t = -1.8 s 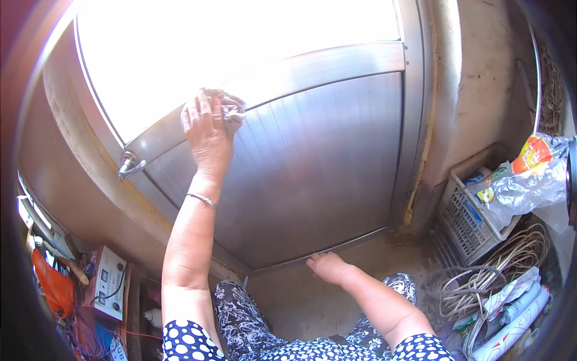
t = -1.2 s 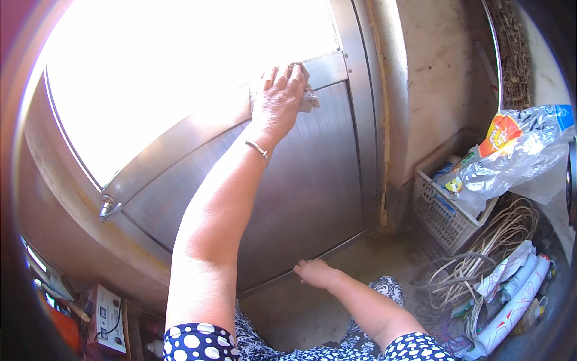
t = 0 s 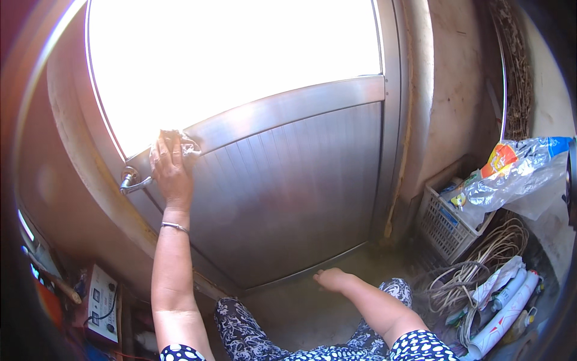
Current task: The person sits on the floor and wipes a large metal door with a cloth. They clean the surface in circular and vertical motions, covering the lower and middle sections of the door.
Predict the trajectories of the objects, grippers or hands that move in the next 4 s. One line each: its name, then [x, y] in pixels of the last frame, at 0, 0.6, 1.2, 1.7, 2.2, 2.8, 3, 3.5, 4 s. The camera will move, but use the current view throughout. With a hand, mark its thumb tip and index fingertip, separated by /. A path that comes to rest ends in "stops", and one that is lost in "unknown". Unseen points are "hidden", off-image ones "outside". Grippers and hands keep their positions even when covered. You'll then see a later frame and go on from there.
grey cleaning cloth: [179, 145] [242, 123] [360, 96] [367, 107] [393, 67] [382, 129] [385, 130] [394, 70] [393, 101]
left hand: [185, 155]/[177, 135] [242, 132]/[245, 107] [355, 102]/[371, 87] [364, 113]/[379, 101] [384, 69]/[399, 59] [388, 143]/[394, 130] [388, 139]/[395, 128] [391, 75]/[399, 67] [397, 108]/[401, 99]
right hand: [322, 289]/[319, 280] [316, 290]/[311, 282] [325, 282]/[323, 277] [330, 274]/[327, 272] stops

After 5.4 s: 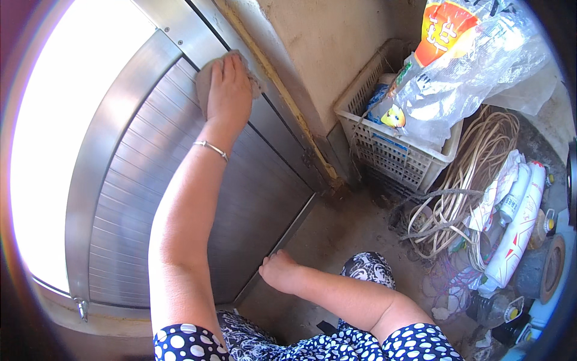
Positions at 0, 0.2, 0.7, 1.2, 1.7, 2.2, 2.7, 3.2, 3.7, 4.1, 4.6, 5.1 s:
grey cleaning cloth: [225, 79] [248, 105] [285, 159] [238, 117] [213, 90] [260, 142] [271, 182] [187, 107] [228, 137] [257, 154] [278, 178] [246, 150]
left hand: [238, 87]/[238, 63] [258, 109]/[260, 89] [296, 166]/[298, 152] [242, 123]/[251, 107] [209, 99]/[221, 76] [265, 149]/[270, 132] [283, 183]/[284, 173] [181, 124]/[188, 102] [235, 143]/[241, 127] [267, 162]/[267, 146] [288, 184]/[291, 170] [250, 159]/[253, 146]
right hand: [274, 276]/[269, 270] [277, 280]/[272, 273] [275, 289]/[271, 282] [276, 281]/[268, 271] [278, 281]/[271, 272] [281, 284]/[272, 275] [280, 287]/[275, 280] [283, 280]/[274, 271] [281, 282]/[272, 273] [283, 288]/[277, 279] [280, 293]/[276, 287] [278, 286]/[274, 280]

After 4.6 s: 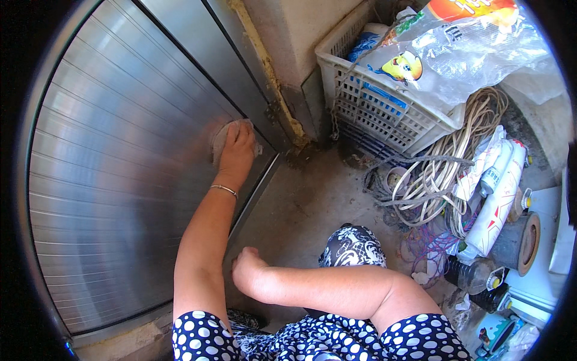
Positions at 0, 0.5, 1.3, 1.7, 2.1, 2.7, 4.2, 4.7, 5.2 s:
grey cleaning cloth: [234, 140] [193, 108] [182, 137] [224, 173] [189, 159] [87, 157] [81, 162] [100, 189] [182, 207]
left hand: [247, 146]/[249, 129] [198, 120]/[203, 101] [192, 146]/[195, 126] [235, 178]/[235, 161] [192, 172]/[195, 154] [96, 183]/[85, 148] [83, 185]/[80, 161] [111, 208]/[103, 184] [192, 211]/[190, 200]
right hand: [255, 281]/[248, 273] [251, 272]/[244, 264] [255, 269]/[245, 260] [256, 275]/[246, 265] [254, 271]/[244, 263] [256, 266]/[246, 258] [250, 263]/[244, 256] [253, 267]/[246, 260] [255, 269]/[247, 263]

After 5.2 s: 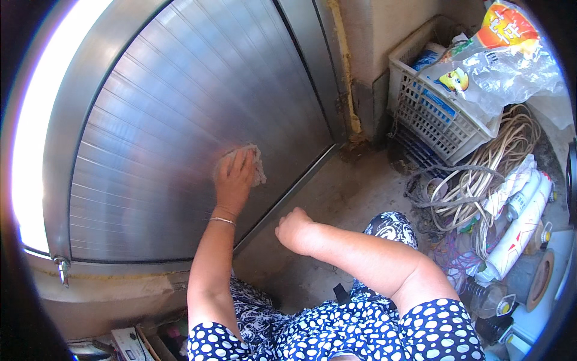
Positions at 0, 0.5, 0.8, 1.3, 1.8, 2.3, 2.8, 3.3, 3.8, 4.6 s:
grey cleaning cloth: [242, 165] [220, 158] [129, 124] [173, 150] [229, 176] [238, 182] [110, 141] [172, 174] [228, 201] [99, 182]
left hand: [250, 171]/[252, 161] [225, 166]/[227, 152] [127, 141]/[128, 118] [170, 165]/[176, 145] [237, 181]/[238, 173] [243, 188]/[246, 181] [114, 162]/[112, 139] [175, 188]/[177, 172] [235, 207]/[239, 199] [104, 197]/[95, 175]

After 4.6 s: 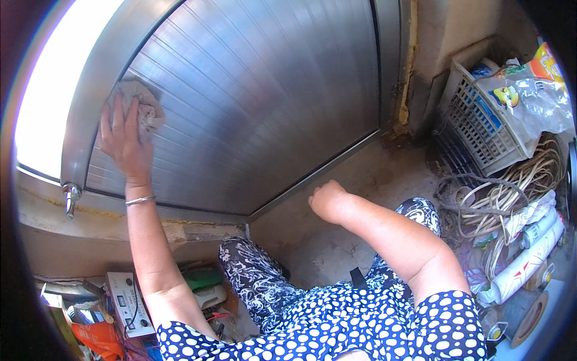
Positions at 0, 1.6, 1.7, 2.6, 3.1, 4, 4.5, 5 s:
grey cleaning cloth: [138, 106] [126, 127] [125, 129] [233, 196] [142, 153] [180, 200] [210, 210] [126, 178]
left hand: [139, 124]/[137, 97] [131, 145]/[126, 120] [131, 146]/[124, 120] [237, 201]/[238, 195] [150, 171]/[139, 149] [180, 191]/[171, 206] [203, 202]/[207, 198] [127, 168]/[117, 171]

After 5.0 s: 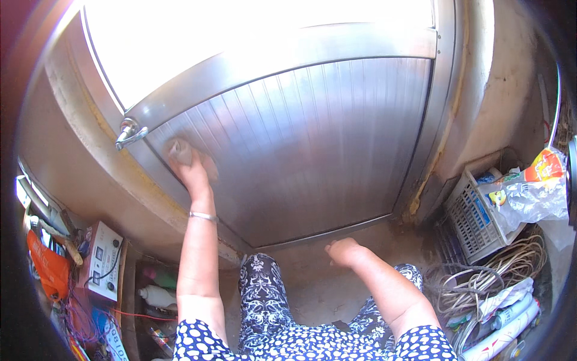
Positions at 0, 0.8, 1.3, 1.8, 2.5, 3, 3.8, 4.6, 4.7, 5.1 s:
grey cleaning cloth: [188, 156] [267, 215] [290, 255] [307, 270] [179, 115] [206, 181] [209, 180] [221, 197] [237, 206] [223, 204]
left hand: [195, 150]/[182, 146] [271, 212]/[262, 203] [285, 258]/[299, 237] [296, 262]/[304, 253] [221, 207]/[218, 205] [212, 210]/[212, 208] [214, 210]/[211, 206] [205, 211]/[204, 208] stops
right hand: [334, 264]/[331, 252] [327, 253]/[326, 235] [294, 248]/[292, 229] [297, 270]/[294, 249] [197, 125]/[173, 102] [216, 188]/[202, 185] [218, 193]/[205, 189] [224, 209]/[213, 205] [239, 221]/[230, 217] [226, 215]/[216, 210]

